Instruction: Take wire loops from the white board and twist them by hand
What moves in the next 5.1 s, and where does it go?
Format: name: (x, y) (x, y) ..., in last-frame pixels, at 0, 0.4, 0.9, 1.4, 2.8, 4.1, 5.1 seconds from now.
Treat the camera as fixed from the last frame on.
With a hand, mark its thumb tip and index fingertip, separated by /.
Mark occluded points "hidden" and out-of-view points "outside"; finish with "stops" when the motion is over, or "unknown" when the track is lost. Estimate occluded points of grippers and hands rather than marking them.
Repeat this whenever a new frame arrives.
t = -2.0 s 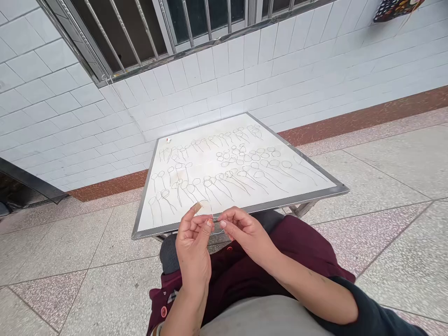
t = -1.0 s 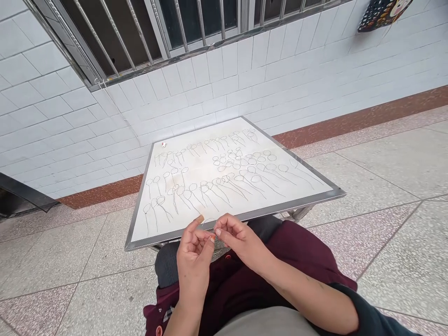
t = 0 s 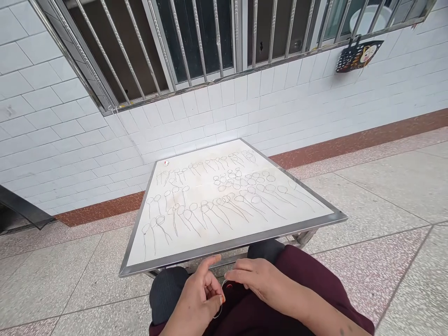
thin wire loop: (221, 297) (220, 270) (206, 248) (206, 257) (199, 264) (204, 274) (208, 279)
left hand: (223, 299)/(222, 259) (211, 272)/(217, 241) (207, 261)/(191, 237) (210, 260)/(195, 241) (200, 266)/(181, 245) (204, 268)/(192, 247) (208, 272)/(197, 250)
right hand: (240, 279)/(226, 284) (233, 275)/(226, 280) (229, 272)/(213, 265) (229, 279)/(212, 273) (212, 279)/(207, 276) (216, 281)/(207, 281) (215, 284)/(207, 289)

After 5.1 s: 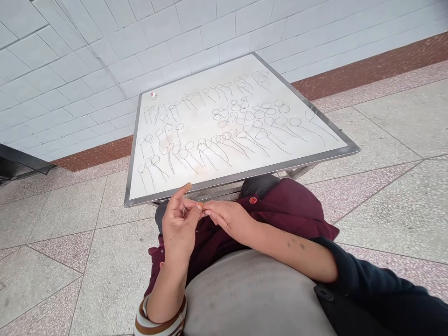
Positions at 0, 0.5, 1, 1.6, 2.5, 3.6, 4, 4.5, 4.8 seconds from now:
thin wire loop: (202, 208) (197, 208) (196, 208) (192, 209) (187, 200) (170, 206) (178, 197) (176, 193) (176, 193)
left hand: (201, 203)/(190, 186) (198, 203)/(188, 187) (197, 203)/(186, 187) (190, 201)/(176, 184) (200, 202)/(196, 191) (166, 199)/(162, 193) (189, 199)/(185, 195) (189, 200)/(188, 196) (190, 203)/(189, 202)
right hand: (208, 212)/(201, 215) (212, 215)/(197, 213) (215, 214)/(198, 214) (214, 216)/(204, 222) (210, 216)/(207, 225) (219, 209)/(211, 212) (202, 211)/(197, 211) (206, 213)/(200, 213) (209, 214)/(201, 216)

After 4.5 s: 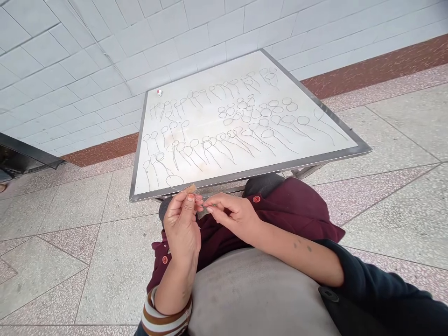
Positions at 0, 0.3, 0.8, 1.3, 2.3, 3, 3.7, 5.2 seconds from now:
left hand: (193, 195)/(192, 191) (194, 198)/(192, 197) (199, 200)/(197, 191) (196, 200)/(193, 193) (196, 200)/(194, 190) (200, 202)/(199, 194) (199, 200)/(198, 194) (192, 199)/(191, 193)
right hand: (210, 209)/(203, 209) (212, 210)/(204, 212) (213, 212)/(209, 211) (214, 215)/(212, 219) (214, 213)/(209, 218) (215, 213)/(208, 219) (213, 210)/(211, 219) (214, 212)/(209, 211)

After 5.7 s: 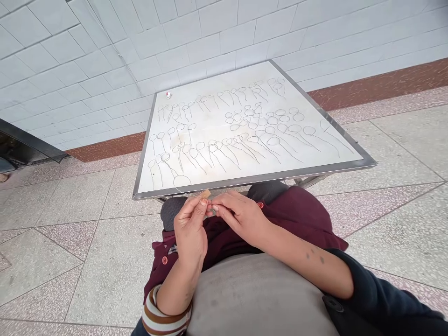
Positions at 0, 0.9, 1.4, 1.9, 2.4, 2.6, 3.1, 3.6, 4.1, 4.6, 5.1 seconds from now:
thin wire loop: (186, 191) (220, 206) (217, 201) (214, 201) (216, 203) (216, 203) (216, 201) (214, 200) (215, 199) (212, 199) (210, 207)
left hand: (206, 201)/(205, 193) (224, 213)/(228, 212) (209, 204)/(203, 188) (213, 205)/(205, 188) (215, 205)/(208, 189) (215, 204)/(208, 190) (214, 203)/(207, 191) (211, 202)/(203, 186) (215, 203)/(205, 187) (209, 201)/(202, 189) (206, 201)/(193, 186)
right hand: (216, 207)/(210, 211) (217, 203)/(214, 207) (217, 205)/(216, 209) (216, 208)/(217, 213) (218, 210)/(220, 213) (218, 210)/(220, 211) (216, 208)/(219, 211) (218, 207)/(221, 210) (217, 207)/(222, 211) (219, 205)/(218, 212) (217, 212)/(215, 218)

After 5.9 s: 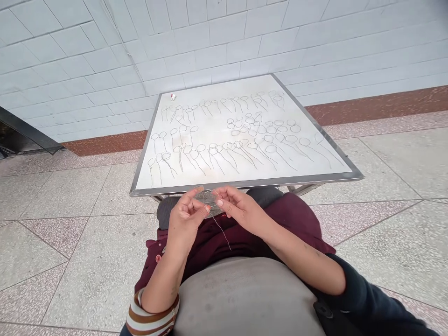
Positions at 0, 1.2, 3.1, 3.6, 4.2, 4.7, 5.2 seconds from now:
thin wire loop: (212, 211) (219, 214) (201, 129) stops
thin wire loop: (230, 126) (230, 126) (230, 126) (228, 127) (220, 119) (222, 148) (219, 183)
left hand: (210, 205)/(202, 188) (219, 208)/(212, 188) unknown
right hand: (217, 201)/(213, 198) (222, 189)/(220, 197) (205, 131)/(202, 129) (226, 130)/(227, 132) (223, 120)/(221, 123) (228, 143)/(229, 154) (228, 173)/(230, 180)

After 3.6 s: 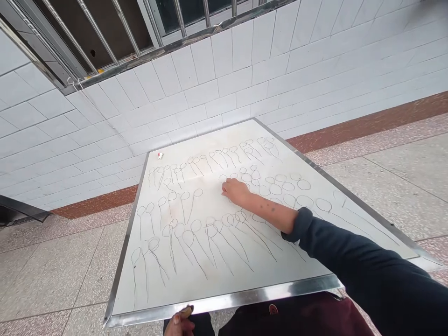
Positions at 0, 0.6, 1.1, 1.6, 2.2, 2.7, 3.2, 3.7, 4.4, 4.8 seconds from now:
thin wire loop: (225, 189) (214, 191) outside outside outside outside outside outside outside outside
right hand: (224, 192)/(225, 194) (218, 191)/(216, 193) outside outside outside outside outside outside outside outside

